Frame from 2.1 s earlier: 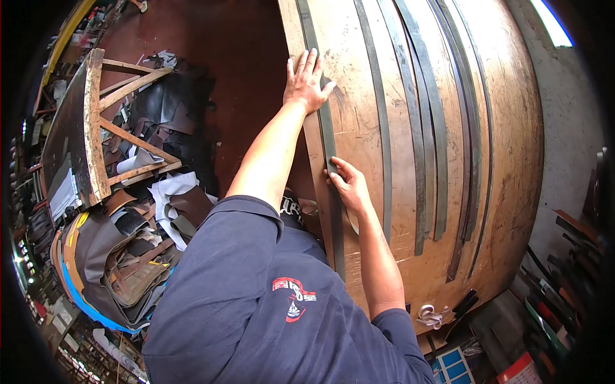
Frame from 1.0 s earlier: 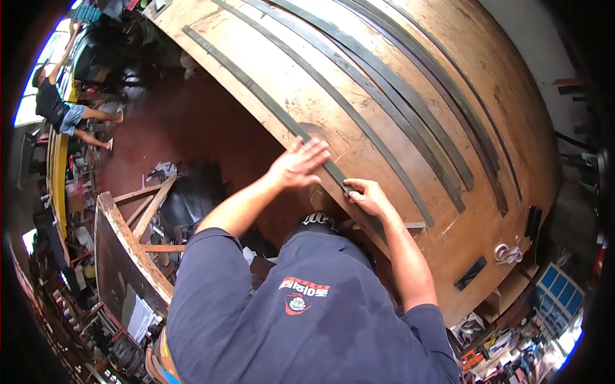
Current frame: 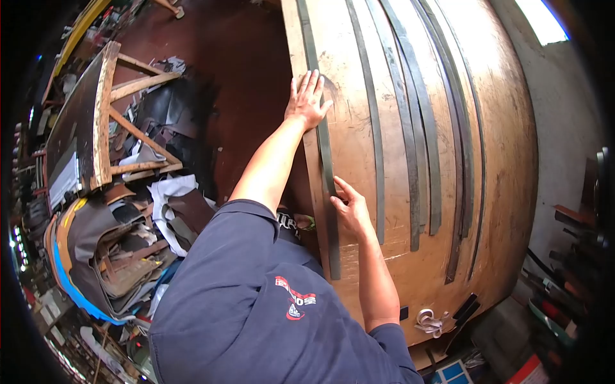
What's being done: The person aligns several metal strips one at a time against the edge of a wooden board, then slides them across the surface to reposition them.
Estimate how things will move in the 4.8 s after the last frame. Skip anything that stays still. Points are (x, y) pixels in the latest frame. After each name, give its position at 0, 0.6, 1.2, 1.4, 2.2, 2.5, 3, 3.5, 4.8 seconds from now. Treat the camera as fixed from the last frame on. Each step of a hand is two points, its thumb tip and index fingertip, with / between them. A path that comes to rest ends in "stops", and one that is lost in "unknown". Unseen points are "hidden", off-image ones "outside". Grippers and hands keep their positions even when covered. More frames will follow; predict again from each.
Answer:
right hand: (331, 201)/(335, 177) (328, 200)/(330, 184) (326, 201)/(329, 185) (326, 200)/(329, 184) (326, 199)/(329, 183) (327, 198)/(330, 183) (328, 200)/(331, 185) (329, 205)/(339, 196) (337, 227)/(341, 220)

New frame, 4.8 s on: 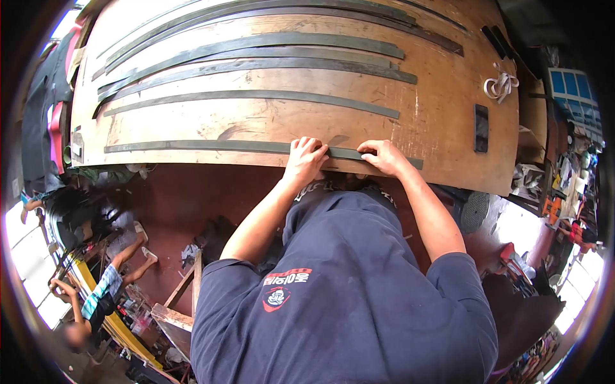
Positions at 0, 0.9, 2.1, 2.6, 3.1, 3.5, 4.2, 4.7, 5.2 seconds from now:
dark green layered strip: (234, 146) (235, 146) (232, 146) (243, 145) (251, 145) (251, 145) (253, 145) (247, 144) (247, 143)
left hand: (326, 158)/(327, 148) (334, 161)/(336, 150) (345, 163)/(350, 152) (348, 163)/(352, 153) (359, 163)/(361, 151) (363, 162)/(364, 151) (372, 164)/(375, 154) (379, 164)/(381, 155) (378, 164)/(382, 155)
right hand: (364, 157)/(360, 150) (363, 157)/(359, 150) (365, 159)/(362, 146) (390, 161)/(387, 154) (391, 160)/(387, 154) (390, 160)/(386, 154) (390, 159)/(387, 154) (390, 160)/(388, 153) (422, 155)/(423, 152)

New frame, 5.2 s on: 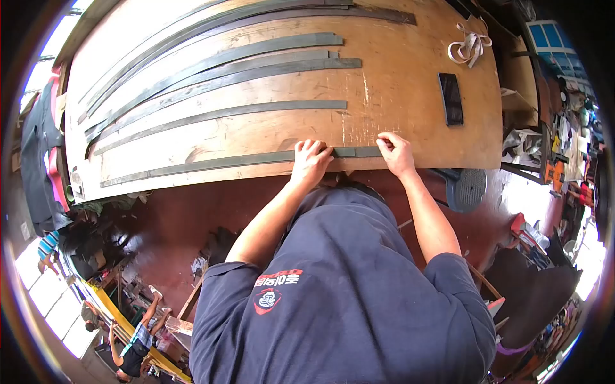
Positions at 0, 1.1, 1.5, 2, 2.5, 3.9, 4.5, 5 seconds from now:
dark green layered strip: (200, 165) (215, 163) (213, 163) (208, 168) (193, 170) (165, 175) (134, 178) (153, 172)
left hand: (331, 159)/(332, 149) (340, 158)/(342, 149) (348, 159)/(350, 149) (349, 159)/(351, 150) (287, 168)/(274, 145) (177, 178)/(157, 168) (112, 176)/(104, 181) (109, 178)/(101, 182)
right hand: (378, 142)/(379, 138) (379, 157)/(378, 151) (382, 158)/(380, 152) (372, 167)/(367, 156) (359, 165)/(363, 149) (337, 162)/(350, 139) (272, 150)/(286, 123) (233, 169)/(248, 144)

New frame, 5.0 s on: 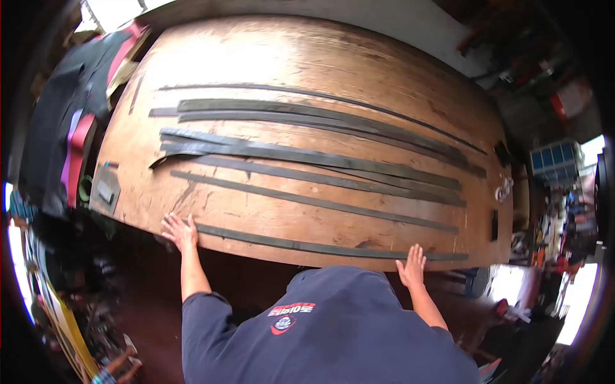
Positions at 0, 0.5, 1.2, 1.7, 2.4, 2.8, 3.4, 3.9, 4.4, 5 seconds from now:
dark green layered strip: (315, 248) (331, 248) (325, 243) (331, 235) (323, 122) (301, 118) (330, 115) stops
wide dark strip: (312, 157) (312, 157) (312, 157) (312, 157) (312, 157) (312, 157) (309, 152) (331, 154) (333, 157) (300, 209)
left hand: (190, 217)/(170, 214) (322, 265)/(311, 241) (351, 262)/(352, 244) (332, 245)/(334, 236) (214, 135)/(195, 115) (278, 293)/(263, 299) (322, 274)/(307, 270) (361, 224)/(364, 227) (297, 148)/(306, 142) (159, 193)/(159, 191)
right hand: (397, 263)/(413, 247) (388, 267)/(398, 245) (432, 264)/(439, 249) (470, 242)/(470, 239) (460, 147)/(462, 148) (436, 149)/(439, 150) (405, 180)/(406, 171) (427, 181)/(428, 171) (460, 190)/(456, 180) (468, 233)/(467, 225)

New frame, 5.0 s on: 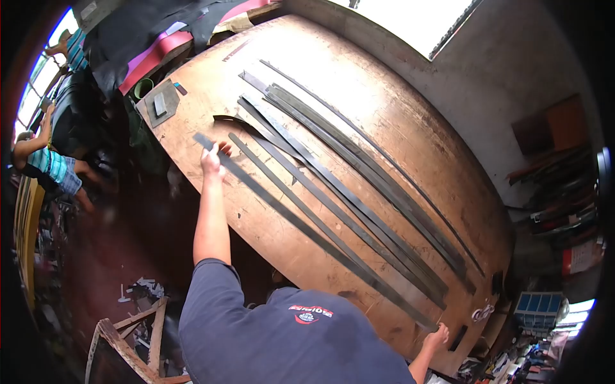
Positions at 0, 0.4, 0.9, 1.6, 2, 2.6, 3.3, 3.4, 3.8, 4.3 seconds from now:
wide dark strip: (312, 235) (291, 267) (302, 273) (316, 281) (320, 283) (306, 271) (303, 265) stops
narrow dark green strip: (322, 226) (322, 226) (322, 226) (322, 226) (322, 226) (324, 233) (335, 240) (342, 248) (348, 221) (327, 244)
left hand: (214, 143)/(214, 141) (232, 182)/(210, 174) (247, 197)/(230, 185) (246, 189)/(227, 177) (278, 229)/(262, 213) (319, 276)/(303, 262) (367, 247)/(361, 253) (372, 257)/(363, 268) (354, 209)/(356, 214) (247, 159)/(252, 161)
right hand: (437, 329)/(440, 323) (393, 333)/(408, 325) (396, 331)/(413, 330) (424, 350)/(422, 348) (421, 347)/(423, 343) (411, 315)/(414, 310) (430, 328)/(432, 320) (435, 329)/(438, 321) (435, 337)/(440, 326) (437, 321)/(438, 317)

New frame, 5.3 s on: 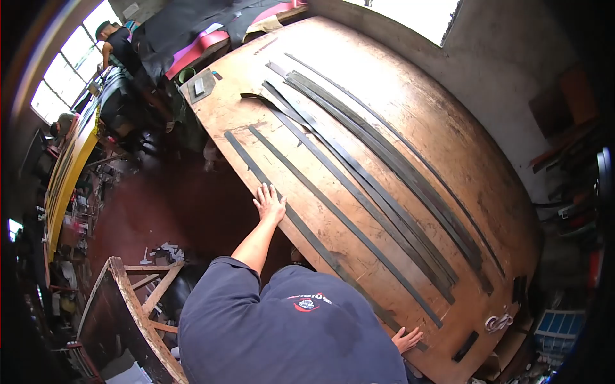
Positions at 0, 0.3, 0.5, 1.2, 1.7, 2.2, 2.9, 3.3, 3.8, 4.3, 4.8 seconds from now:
wide dark strip: (312, 240) (317, 243) (315, 240) (270, 187) stops
narrow dark green strip: (343, 220) (343, 220) (343, 220) (305, 177) (287, 180) (281, 184) stops
left hand: (285, 197)/(270, 185) (279, 197)/(266, 185) (272, 191)/(261, 180) (223, 130)/(212, 128) stops
right hand: (405, 329)/(419, 329) (411, 333)/(422, 334) (411, 318)/(423, 318) (263, 148)/(268, 136) (246, 138)/(247, 137) (236, 140)/(238, 139) stops

